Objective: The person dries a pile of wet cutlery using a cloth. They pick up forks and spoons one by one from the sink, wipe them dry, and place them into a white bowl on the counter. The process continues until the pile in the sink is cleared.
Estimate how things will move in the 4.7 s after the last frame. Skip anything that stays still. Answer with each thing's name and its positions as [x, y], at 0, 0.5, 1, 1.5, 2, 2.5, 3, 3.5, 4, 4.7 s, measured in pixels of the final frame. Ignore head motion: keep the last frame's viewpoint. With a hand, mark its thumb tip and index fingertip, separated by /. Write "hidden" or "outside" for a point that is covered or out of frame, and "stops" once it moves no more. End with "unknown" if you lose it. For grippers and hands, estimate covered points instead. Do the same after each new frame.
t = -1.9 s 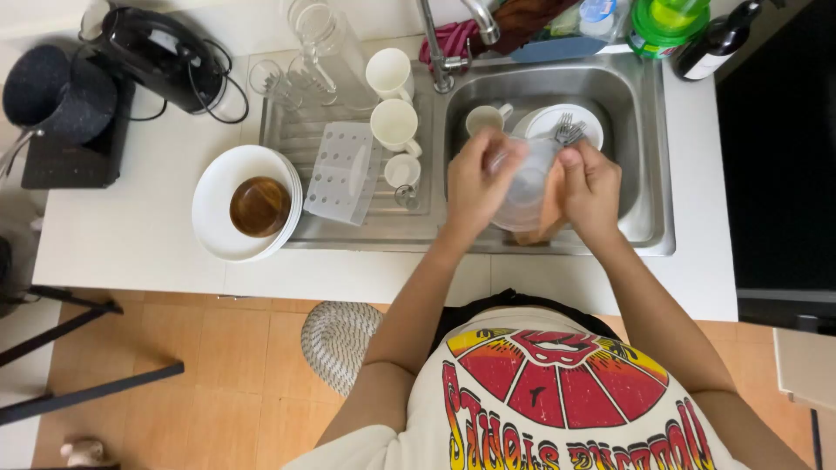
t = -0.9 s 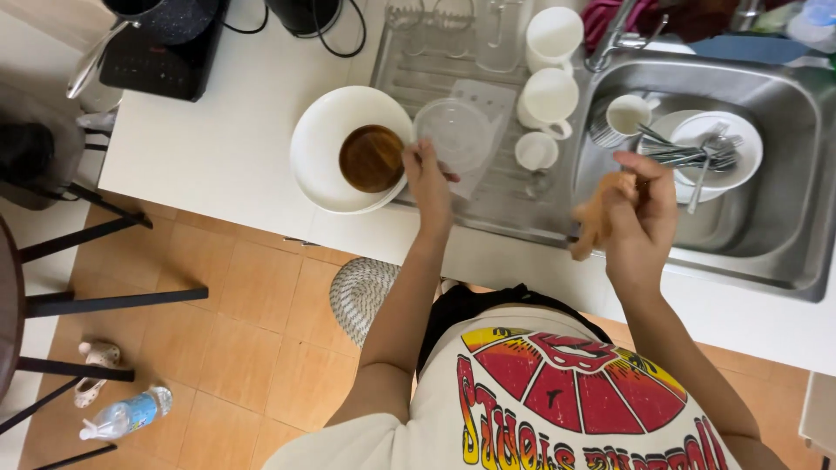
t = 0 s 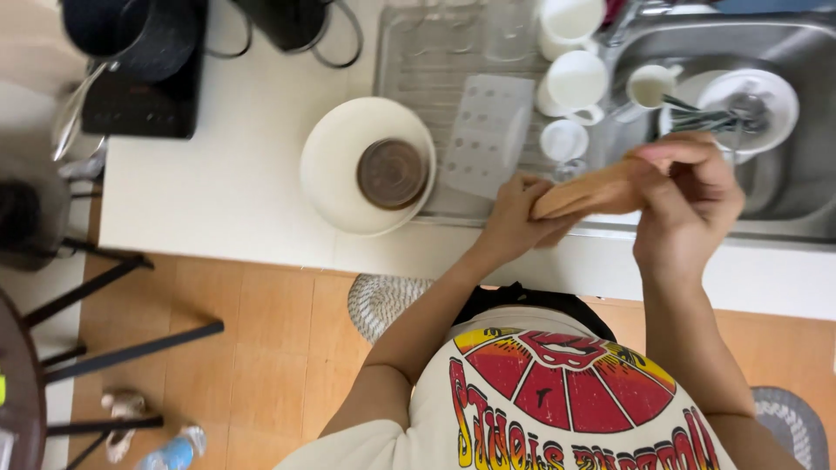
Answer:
orange cloth: [588, 193] [704, 198] [717, 154] [771, 177] hidden hidden hidden [748, 158] outside outside
metal fork: [738, 128] [738, 128] [738, 128] [738, 128] [738, 128] [738, 128] [738, 128] [738, 128] [695, 125] [766, 101]
left hand: [570, 227]/[556, 181] [743, 227]/[722, 174] [757, 140]/[742, 139] [785, 117]/[796, 133] [808, 153]/[771, 176] [706, 147]/[684, 156] [728, 82]/[712, 105] [752, 102]/[721, 122] [697, 163]/[677, 169] [728, 149]/[727, 165]
right hand: [640, 167]/[647, 163] [719, 171]/[691, 167] [781, 149]/[729, 152] outside/[812, 165] [689, 191]/[711, 189] [625, 194]/[627, 188] [681, 194]/[695, 196] [778, 161]/[777, 159] outside outside

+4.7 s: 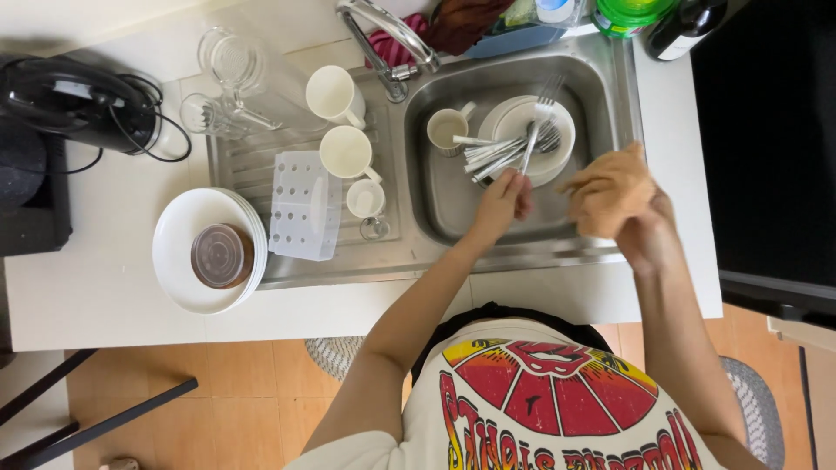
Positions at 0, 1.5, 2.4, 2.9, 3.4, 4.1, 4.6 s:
orange cloth: [610, 191] [607, 145] [535, 182] [534, 199] [486, 237] [468, 252] [479, 219]
metal fork: [534, 132] [536, 211] [551, 151] [567, 141] [464, 174] [429, 175] [419, 160]
left hand: [520, 178]/[527, 191] [512, 244]/[510, 258] [513, 218]/[519, 224] [512, 229]/[522, 233] [454, 209]/[464, 193] [391, 177]/[416, 182] [397, 176]/[428, 188]
right hand: [615, 189]/[603, 160] [629, 129]/[630, 124] [552, 164]/[551, 160] [543, 179]/[541, 171] [483, 218]/[468, 202] [474, 236]/[456, 220] [493, 216]/[486, 196]

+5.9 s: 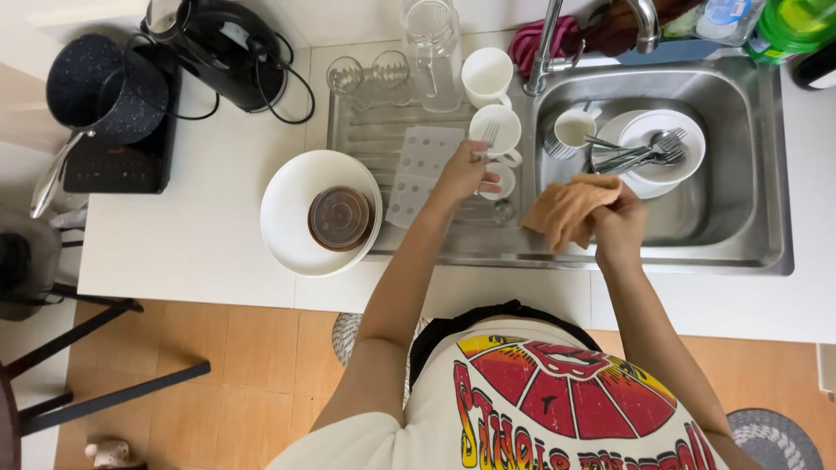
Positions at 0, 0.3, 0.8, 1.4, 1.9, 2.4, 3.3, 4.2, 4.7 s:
orange cloth: [570, 209] [546, 194] [521, 196] [520, 191] [581, 190] [716, 218] [704, 222] [686, 222] [675, 216]
metal fork: [485, 149] [491, 152] [509, 165] [509, 163] [500, 158] [485, 151] stops
left hand: [486, 160]/[485, 147] [492, 159]/[493, 149] [469, 166]/[472, 172] [473, 179]/[469, 182] [524, 173]/[523, 162] [652, 163]/[651, 159] [630, 161]/[628, 158] [682, 224]/[678, 223] [671, 231]/[663, 232]
right hand: [592, 206]/[587, 184] [560, 187]/[554, 167] [514, 167]/[521, 161] [527, 171]/[526, 159] [601, 190]/[600, 172] [754, 205]/[716, 189] [739, 212]/[712, 203] [709, 209]/[688, 196] [687, 208]/[685, 196]

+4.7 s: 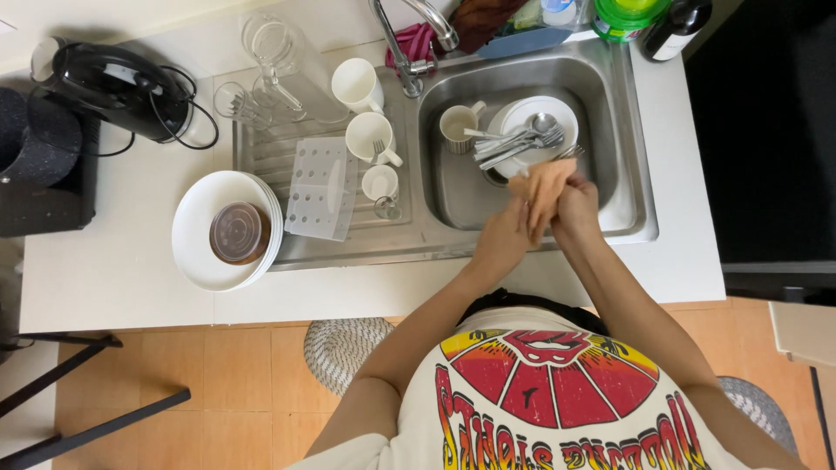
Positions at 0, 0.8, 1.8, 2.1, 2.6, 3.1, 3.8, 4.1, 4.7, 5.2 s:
orange cloth: [543, 192] [558, 191] [553, 177] [521, 190] [506, 210] [513, 212] [515, 210] [497, 215] [441, 234] [419, 234]
metal fork: [555, 166] [525, 185] [557, 137] [502, 142] [472, 146] [467, 139] [452, 156] [488, 158] [376, 157] [291, 112]
left hand: [527, 207]/[526, 208] [515, 202]/[519, 208] [535, 189]/[524, 162] [505, 146]/[532, 149] [465, 127]/[482, 137] [453, 116]/[474, 125] [428, 136]/[449, 141] [475, 158]/[493, 162] [359, 139]/[382, 135] [310, 131]/[334, 134]
right hand: [552, 183]/[547, 172] [574, 167]/[558, 162] [555, 171]/[545, 168] [520, 186]/[510, 186] [509, 204]/[494, 202] [515, 206]/[503, 207] [525, 204]/[509, 193] [504, 202]/[491, 186] [445, 224]/[428, 208] [425, 219]/[413, 206]

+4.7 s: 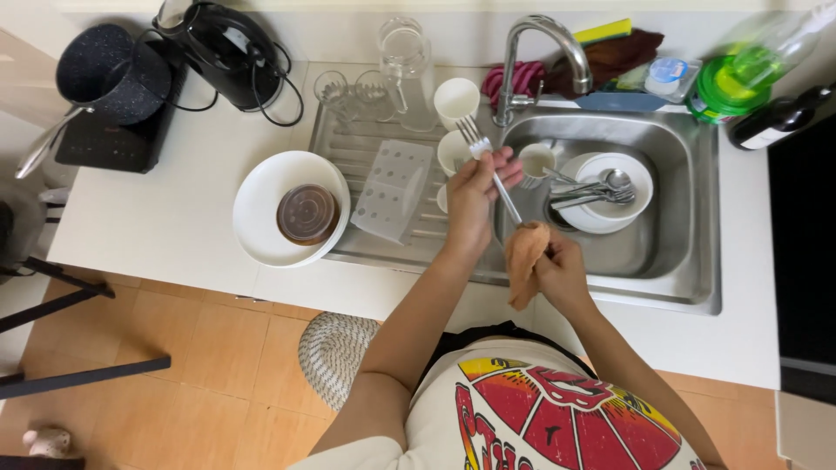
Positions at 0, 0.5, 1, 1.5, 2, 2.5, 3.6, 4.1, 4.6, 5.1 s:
orange cloth: [525, 260] [500, 255] [524, 243] [555, 220] [657, 235] [655, 238] [650, 223] [640, 221] [628, 234] [625, 236]
metal fork: [491, 172] [416, 113] [453, 166] stops
metal spoon: hidden hidden hidden hidden hidden hidden [661, 209] [618, 238] [636, 217] [653, 194]
left hand: [484, 152]/[503, 154] [431, 134]/[449, 142] [461, 181]/[471, 185] [470, 174]/[454, 154] [598, 194]/[597, 193] [586, 181]/[592, 174] [632, 234]/[631, 228] [608, 249]/[607, 249] [609, 244]/[607, 246] [606, 248]/[605, 256]
right hand: [532, 252]/[519, 232] [510, 242]/[500, 227] [544, 237]/[537, 225] [588, 227]/[579, 201] [694, 238]/[674, 220] [682, 239]/[666, 226] [660, 207]/[656, 194] [643, 211]/[637, 206] [634, 235]/[629, 216] [624, 238]/[616, 230]

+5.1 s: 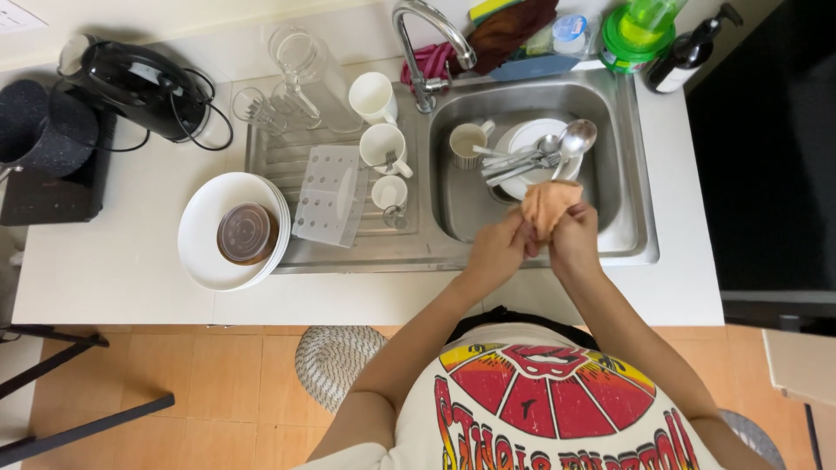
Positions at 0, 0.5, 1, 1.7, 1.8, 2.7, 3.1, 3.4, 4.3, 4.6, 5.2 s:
orange cloth: [549, 206] [532, 218] [507, 237] [525, 222] [533, 216] [546, 174] [500, 177] [481, 205] [574, 201] stops
metal spoon: [564, 162] [522, 170] [472, 165] [518, 157] [547, 153] [509, 206] [389, 159] [400, 174] [395, 159] stops
left hand: [527, 223]/[529, 230] [524, 169]/[548, 182] [452, 128]/[470, 146] [503, 172]/[509, 162] [507, 193]/[501, 188] [478, 228]/[473, 244] [383, 192]/[396, 213] [384, 177]/[397, 196] [527, 171]/[524, 177] [529, 159]/[531, 155] [534, 157]/[538, 153]
right hand: [549, 209]/[539, 203] [530, 223]/[514, 207] [503, 236]/[495, 231] [524, 220]/[514, 206] [535, 208]/[527, 195] [559, 161]/[544, 151] [514, 168]/[505, 157] [491, 196]/[481, 182] [596, 189]/[577, 176] [600, 192]/[583, 181] [593, 193]/[575, 186]

